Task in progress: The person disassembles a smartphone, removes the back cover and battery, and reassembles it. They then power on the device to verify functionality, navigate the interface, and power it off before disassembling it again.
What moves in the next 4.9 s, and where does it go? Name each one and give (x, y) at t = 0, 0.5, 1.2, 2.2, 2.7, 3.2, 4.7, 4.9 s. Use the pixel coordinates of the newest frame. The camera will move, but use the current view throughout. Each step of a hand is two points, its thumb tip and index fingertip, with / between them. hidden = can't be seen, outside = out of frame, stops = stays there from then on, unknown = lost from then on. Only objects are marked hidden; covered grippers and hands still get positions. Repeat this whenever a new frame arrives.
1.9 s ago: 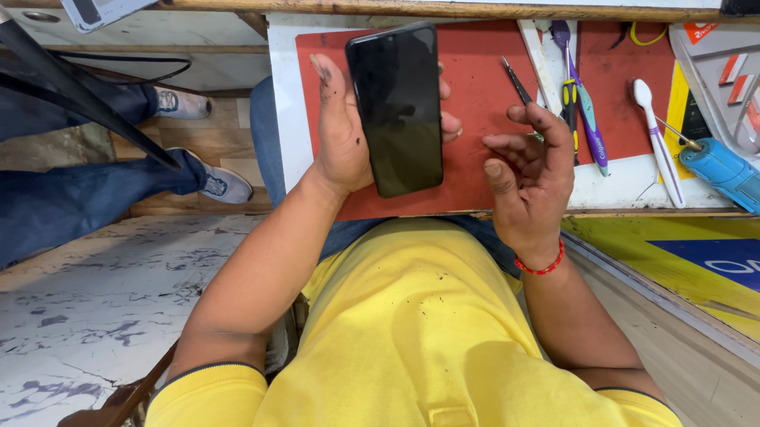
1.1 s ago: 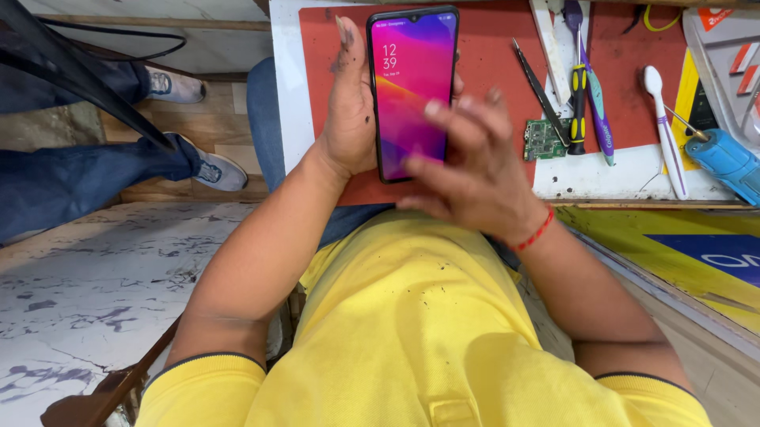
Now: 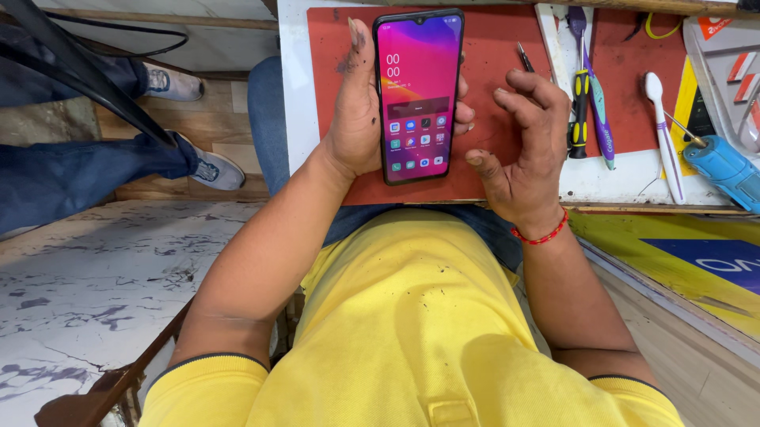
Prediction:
black smartphone: (417, 96) (404, 89) (433, 100) (426, 129) (431, 127) (438, 98) (413, 113) (405, 124)
left hand: (343, 28)/(449, 53) (322, 25)/(434, 42) (434, 120)/(453, 69) (400, 142)/(402, 116) (382, 139)/(382, 111) (429, 121)/(428, 90) (314, 55)/(438, 59) (296, 52)/(420, 74)
right hand: (465, 155)/(503, 93) (431, 164)/(469, 108) (410, 201)/(453, 94) (457, 136)/(456, 116) (460, 132)/(468, 102) (443, 144)/(519, 65) (403, 195)/(454, 111) (402, 179)/(464, 120)

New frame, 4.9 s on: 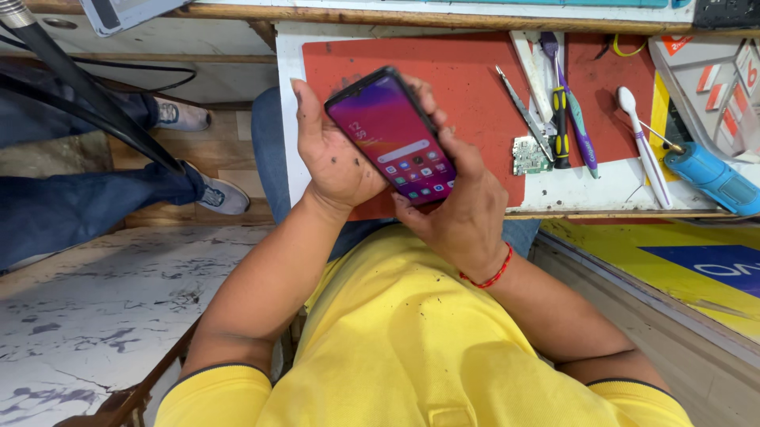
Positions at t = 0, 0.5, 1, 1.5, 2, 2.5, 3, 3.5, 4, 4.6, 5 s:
black smartphone: (395, 138) (382, 149) (420, 139) (411, 146) (412, 143) (412, 141) (413, 138) (413, 136) (400, 127) (428, 131) (431, 127)
left hand: (293, 77)/(405, 91) (313, 84)/(384, 109) (367, 123)/(392, 37) (384, 174)/(392, 70) (386, 182)/(394, 76) (388, 177)/(394, 71) (394, 175)/(398, 73) (395, 174)/(398, 69) (354, 103)/(394, 45) (366, 31)/(439, 54) (374, 29)/(445, 58)
right hand: (397, 190)/(449, 131) (402, 194)/(431, 152) (425, 231)/(430, 122) (408, 234)/(439, 124) (409, 229)/(438, 123) (409, 226)/(439, 121) (411, 224)/(437, 119) (410, 221)/(437, 116) (388, 209)/(450, 116) (485, 125)/(402, 136) (475, 122)/(396, 131)

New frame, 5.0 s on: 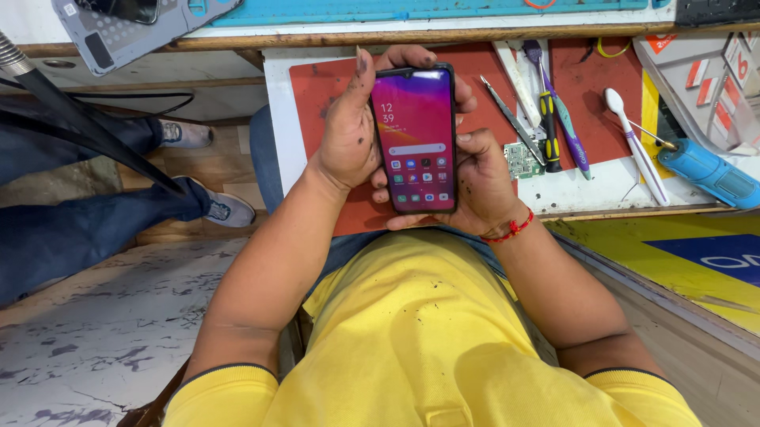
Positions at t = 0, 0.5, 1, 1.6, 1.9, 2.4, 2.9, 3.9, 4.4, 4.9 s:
black smartphone: (416, 140) (413, 146) (413, 145) (415, 143) (401, 127) (404, 133) (427, 128) (434, 147) (423, 146) (442, 143)
left hand: (353, 53)/(423, 75) (351, 64)/(423, 87) (353, 66)/(424, 88) (354, 62)/(424, 80) (340, 54)/(418, 69) (347, 59)/(414, 70) (351, 75)/(442, 63) (392, 154)/(458, 110) (377, 145)/(460, 120) (394, 143)/(459, 107)
right hand: (459, 132)/(384, 144) (457, 137)/(378, 149) (457, 138)/(380, 150) (460, 129)/(380, 147) (438, 177)/(399, 131) (424, 205)/(408, 133) (470, 181)/(415, 129) (502, 137)/(406, 149) (493, 152)/(404, 146) (499, 128)/(415, 125)

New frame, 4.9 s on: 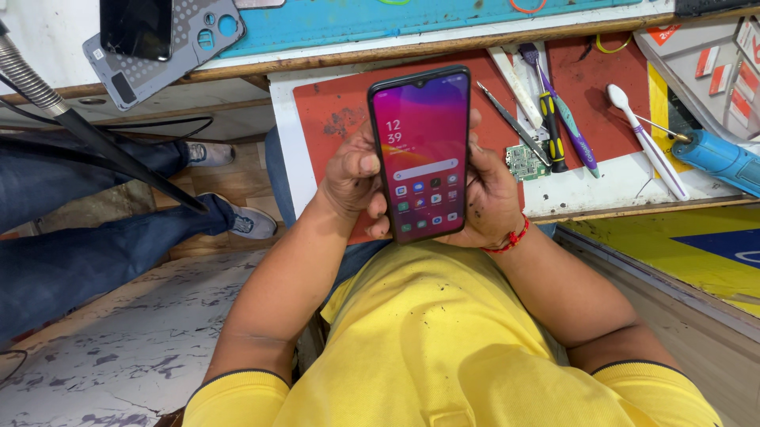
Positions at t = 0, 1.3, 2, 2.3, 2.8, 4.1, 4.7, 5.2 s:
black smartphone: (423, 154) (427, 155) (424, 158) (422, 145) (398, 155) (398, 165) stops
left hand: (373, 158)/(439, 117) (384, 151)/(440, 93) (382, 156)/(443, 94) (374, 153)/(444, 101) (329, 91)/(425, 78) (323, 99)/(432, 117) (316, 105)/(430, 125) (318, 101)/(429, 125)
right hand: (480, 135)/(395, 138) (470, 130)/(392, 147) (467, 132)/(386, 152) (469, 128)/(386, 150) (461, 145)/(387, 141) (443, 150)/(376, 165) (440, 154)/(378, 155) (440, 150)/(374, 162)

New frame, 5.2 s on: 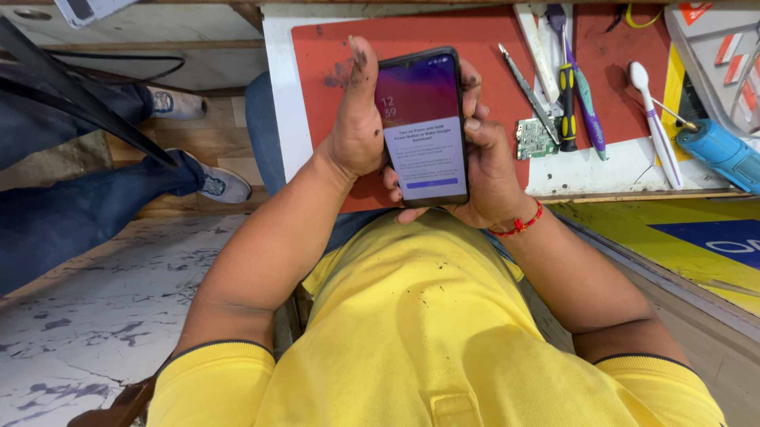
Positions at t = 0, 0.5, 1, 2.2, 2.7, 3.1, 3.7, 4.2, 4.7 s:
black smartphone: (424, 128) (422, 111) (422, 111) (427, 103) (418, 100) (406, 101) stops
yellow and black screwdriver: (566, 100) (566, 100) (566, 100) (566, 100) (566, 100) (566, 100) outside hidden hidden
left hand: (343, 42)/(462, 85) (358, 22)/(457, 56) (360, 21)/(458, 55) (201, 82)/(290, 38) (368, 127)/(350, 106) (347, 112)/(335, 125) (350, 123)/(338, 126) (345, 115)/(333, 117) (345, 117)/(336, 116)
right hand: (469, 115)/(391, 125) (446, 184)/(432, 107) (445, 186)/(429, 111) (423, 150)/(422, 83) (426, 143)/(432, 91) (561, 129)/(584, 124) outside outside outside

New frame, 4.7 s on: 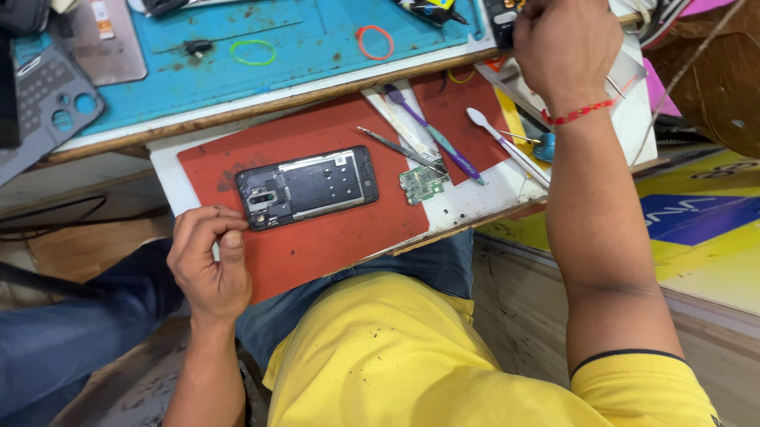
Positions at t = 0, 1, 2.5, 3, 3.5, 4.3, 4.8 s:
left hand: (241, 227)/(240, 222) (222, 224)/(226, 228) (280, 228)/(262, 200) stops

